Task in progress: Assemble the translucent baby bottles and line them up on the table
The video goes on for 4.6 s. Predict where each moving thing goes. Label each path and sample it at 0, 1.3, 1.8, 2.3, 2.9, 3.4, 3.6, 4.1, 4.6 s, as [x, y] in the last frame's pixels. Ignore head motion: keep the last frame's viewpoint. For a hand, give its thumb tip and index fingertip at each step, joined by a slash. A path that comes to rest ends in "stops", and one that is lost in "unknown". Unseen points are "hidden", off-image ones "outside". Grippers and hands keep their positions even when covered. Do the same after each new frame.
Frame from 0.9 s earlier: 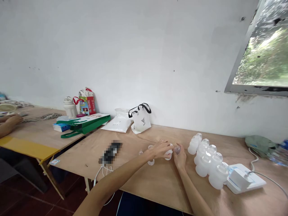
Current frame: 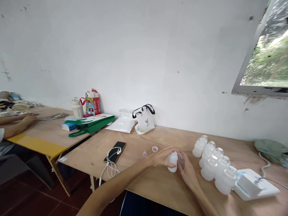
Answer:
translucent baby bottle body: [173, 162] [170, 169] [169, 176] [169, 170] [172, 167] stops
clear dome bottle cap: [181, 161] [182, 172] stops
left hand: [177, 168]/[179, 154] [174, 162]/[174, 162] [170, 184]/[168, 173] [172, 176]/[174, 162] [195, 205]/[193, 185] [181, 190]/outside [159, 162]/[161, 173] [146, 172]/[149, 158] [151, 167]/[155, 161]

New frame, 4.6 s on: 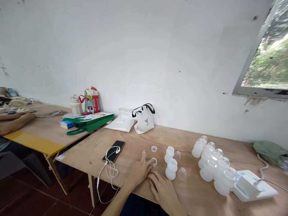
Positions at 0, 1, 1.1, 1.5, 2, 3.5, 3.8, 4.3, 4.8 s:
white screw collar ring: [154, 162] [156, 161] [155, 159] [153, 160] [157, 165] hidden hidden [161, 170] [161, 174]
clear silicone nipple: [149, 165] [158, 172] [159, 172] [159, 171] [156, 170] hidden hidden [160, 171] [160, 175]
left hand: [150, 167]/[154, 161] [155, 159]/[154, 166] [153, 157]/[153, 163] [154, 162]/[153, 162] [158, 167]/[159, 166] [163, 172]/[165, 172] [163, 173]/[164, 171] [161, 162]/[163, 174] [163, 167]/[164, 177]
right hand: [153, 182]/[147, 179] [158, 173]/[153, 170] [158, 173]/[155, 169] [156, 172]/[160, 175] [156, 173]/[154, 174] [160, 170]/[157, 171] [161, 170]/[158, 170] [159, 169]/[156, 165] [158, 169]/[155, 171]

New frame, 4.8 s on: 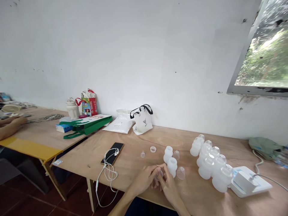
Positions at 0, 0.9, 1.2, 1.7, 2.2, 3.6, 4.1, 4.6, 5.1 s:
translucent baby bottle body: [172, 166] [172, 166] [172, 166] [172, 166] [172, 166] [163, 168] [160, 172] [156, 173] [151, 178]
white screw collar ring: [159, 174] [160, 173] [156, 169] [157, 165] [161, 169] [172, 159] [170, 170] [167, 173] [165, 176]
clear silicone nipple: [158, 176] [160, 174] [156, 170] [158, 167] [164, 170] [175, 159] [174, 170] [171, 171] [169, 176]
left hand: [161, 168]/[163, 177] [159, 178]/[164, 175] [158, 166]/[161, 172] [160, 165]/[162, 161] [163, 167]/[166, 164] [168, 178]/[165, 164] [165, 182]/[166, 162] [161, 182]/[165, 168] [156, 178]/[162, 171]
right hand: [157, 170]/[154, 172] [157, 170]/[156, 166] [157, 171]/[155, 163] [163, 166]/[158, 159] [166, 171]/[164, 171] [179, 162]/[176, 161] [176, 167]/[174, 172] [174, 171]/[172, 177] [175, 177]/[168, 181]

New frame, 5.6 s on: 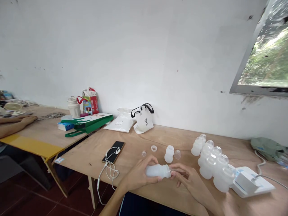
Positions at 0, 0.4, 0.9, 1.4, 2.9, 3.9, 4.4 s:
translucent baby bottle body: [157, 171] [158, 173] [157, 175] [159, 171] [159, 170] [154, 164] [159, 172]
clear dome bottle cap: hidden hidden hidden hidden hidden [181, 173] [176, 170]
white screw collar ring: [167, 172] [169, 171] [169, 175] [171, 172] [171, 170] [165, 162] [169, 171]
clear silicone nipple: [171, 172] [173, 171] [174, 171] [174, 172] [174, 169] [170, 161] [174, 170]
left hand: [161, 180]/[158, 166] [164, 177]/[161, 167] [163, 179]/[161, 170] [166, 181]/[163, 168] [168, 181]/[165, 164] [161, 171]/[159, 158] [163, 179]/[162, 165]
right hand: [171, 171]/[168, 172] [174, 172]/[172, 174] [174, 176]/[171, 179] [174, 171]/[174, 174] [175, 166]/[177, 180] [181, 170]/[181, 172] [177, 172]/[175, 168]

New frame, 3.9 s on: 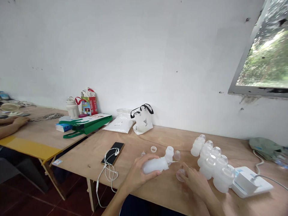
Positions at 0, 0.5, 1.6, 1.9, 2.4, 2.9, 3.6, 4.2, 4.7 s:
translucent baby bottle body: [154, 166] [159, 173] [161, 176] [165, 172] [163, 172] [160, 170] [161, 170] [178, 160] [216, 158]
clear dome bottle cap: [181, 175] [176, 172] [179, 176] [176, 166] [164, 163] [162, 160] [162, 159] [186, 154] [233, 158]
white screw collar ring: [165, 163] [169, 172] [172, 176] [172, 167] [164, 167] [161, 164] [162, 164] [183, 156] [227, 159]
clear silicone nipple: [171, 162] [174, 172] [177, 176] hidden hidden hidden hidden hidden hidden
left hand: [161, 172]/[159, 160] [163, 181]/[162, 167] [168, 184]/[164, 169] [171, 183]/[169, 168] [165, 182]/[166, 168] [162, 183]/[162, 171] [163, 182]/[163, 170] [167, 188]/[166, 172] [167, 186]/[166, 172]
right hand: [181, 171]/[181, 173] [177, 173]/[175, 169] [176, 178]/[173, 173] [172, 170]/[170, 164] [162, 176]/[161, 169] [160, 175]/[161, 175] [161, 176]/[162, 164] [182, 160]/[186, 150] [214, 158]/[229, 151]

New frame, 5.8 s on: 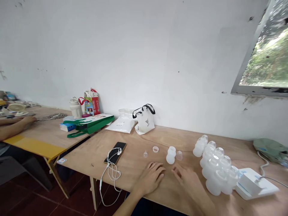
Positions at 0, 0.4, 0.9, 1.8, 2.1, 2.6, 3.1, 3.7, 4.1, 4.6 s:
white screw collar ring: [156, 149] [156, 149] [156, 149] [156, 149] [156, 149] [156, 149] [156, 149] [155, 150] [163, 162] [159, 160]
clear silicone nipple: [145, 154] [145, 154] [145, 154] [145, 154] [145, 154] [145, 154] [145, 154] [153, 159] [158, 162] [165, 167]
left hand: [164, 177]/[166, 171] [161, 173]/[164, 170] [161, 173]/[164, 170] [162, 173]/[164, 170] [162, 174]/[165, 169] [162, 174]/[164, 169] [156, 166]/[157, 161] [154, 155]/[155, 152] [162, 162]/[160, 167] [157, 157]/[158, 162]
right hand: [176, 168]/[177, 171] [168, 173]/[163, 172] [167, 173]/[162, 172] [170, 176]/[163, 170] [171, 173]/[165, 178] [171, 170]/[170, 174] [180, 172]/[184, 182] [172, 173]/[172, 182] [164, 172]/[164, 174] [165, 169]/[163, 165]

